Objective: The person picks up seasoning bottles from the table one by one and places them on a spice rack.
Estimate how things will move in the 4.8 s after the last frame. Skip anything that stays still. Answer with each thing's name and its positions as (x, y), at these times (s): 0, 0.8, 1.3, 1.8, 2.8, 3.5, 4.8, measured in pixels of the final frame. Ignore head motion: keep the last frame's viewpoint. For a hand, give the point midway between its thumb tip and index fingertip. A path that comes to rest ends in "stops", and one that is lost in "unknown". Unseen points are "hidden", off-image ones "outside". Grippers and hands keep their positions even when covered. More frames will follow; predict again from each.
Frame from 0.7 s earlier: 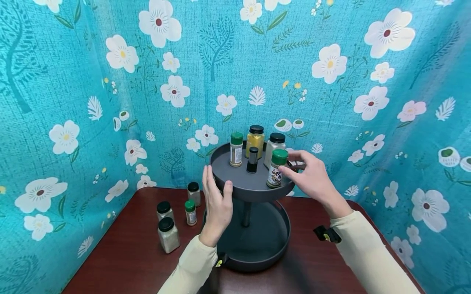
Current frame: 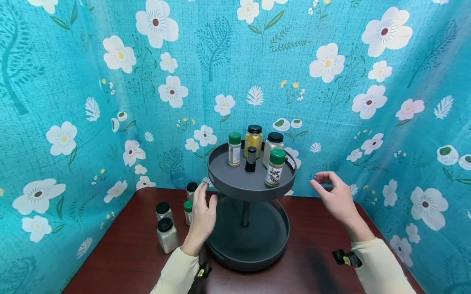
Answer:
black-capped jar of pale powder: (167, 235) (167, 235) (167, 235) (168, 234) (169, 233) (169, 233) (179, 221)
left hand: (216, 188) (215, 223) (200, 224) (187, 224) (172, 223) (173, 233) (185, 218)
right hand: (318, 179) (302, 221) (296, 231) (293, 227) (291, 220) stops

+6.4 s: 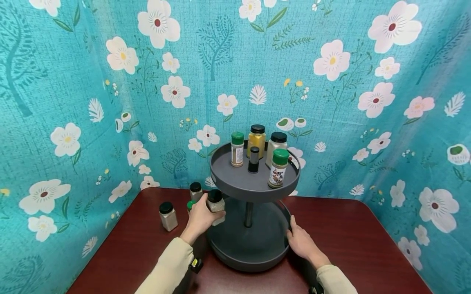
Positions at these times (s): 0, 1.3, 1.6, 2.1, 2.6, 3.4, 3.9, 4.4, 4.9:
black-capped jar of pale powder: (216, 207) (227, 204) stops
left hand: (224, 205) (233, 197) stops

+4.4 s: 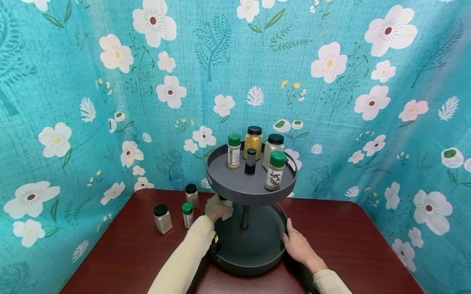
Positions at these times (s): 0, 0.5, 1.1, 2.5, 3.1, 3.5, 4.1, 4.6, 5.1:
small green-capped spice bottle: (188, 215) (188, 215) (188, 215) (188, 212) (188, 213) (188, 212) (188, 212) (188, 208) (189, 203)
left hand: (232, 203) (230, 200) (217, 198) (195, 207) (195, 212) (195, 213) (195, 213) (196, 209) (197, 203)
right hand: (291, 226) (291, 227) (292, 228) (292, 231) (292, 233) (292, 235) (291, 236) (292, 230) (291, 227)

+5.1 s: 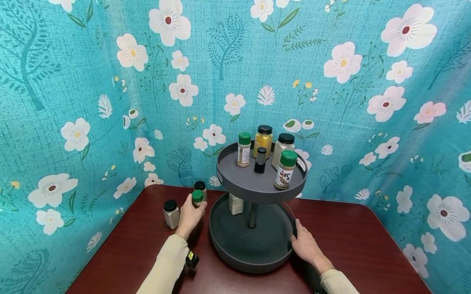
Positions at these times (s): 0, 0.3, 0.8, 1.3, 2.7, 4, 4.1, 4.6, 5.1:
small green-capped spice bottle: (198, 200) (201, 197) (211, 198) (219, 208) (224, 214) stops
left hand: (206, 200) (209, 197) (220, 198) (227, 207) (231, 215) (232, 210) (232, 210) (231, 209) (224, 207)
right hand: (299, 227) (300, 229) (300, 230) (300, 230) (300, 231) (300, 234) stops

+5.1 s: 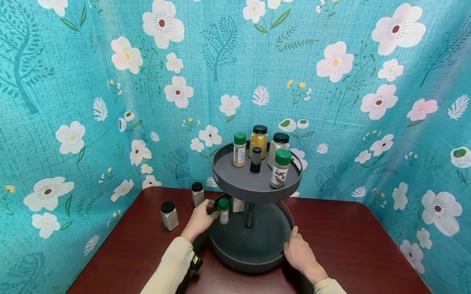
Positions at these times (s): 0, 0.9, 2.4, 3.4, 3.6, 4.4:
left hand: (221, 208) (204, 203) (173, 200) (173, 213) stops
right hand: (297, 236) (297, 236) (295, 236) (295, 223) (295, 222) (295, 226)

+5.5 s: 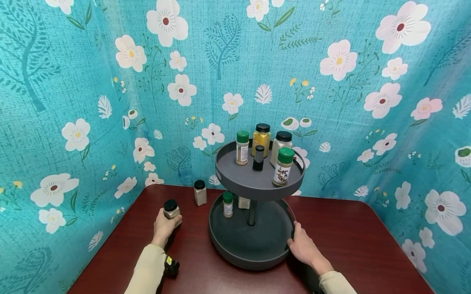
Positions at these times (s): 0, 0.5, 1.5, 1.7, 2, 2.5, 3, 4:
black-capped jar of beige powder: (172, 213) (174, 213) (184, 206) (187, 206) (193, 205) (203, 204) (210, 205) (223, 211)
left hand: (177, 214) (180, 212) (191, 205) (194, 205) (200, 205) (210, 204) (218, 204) (230, 212)

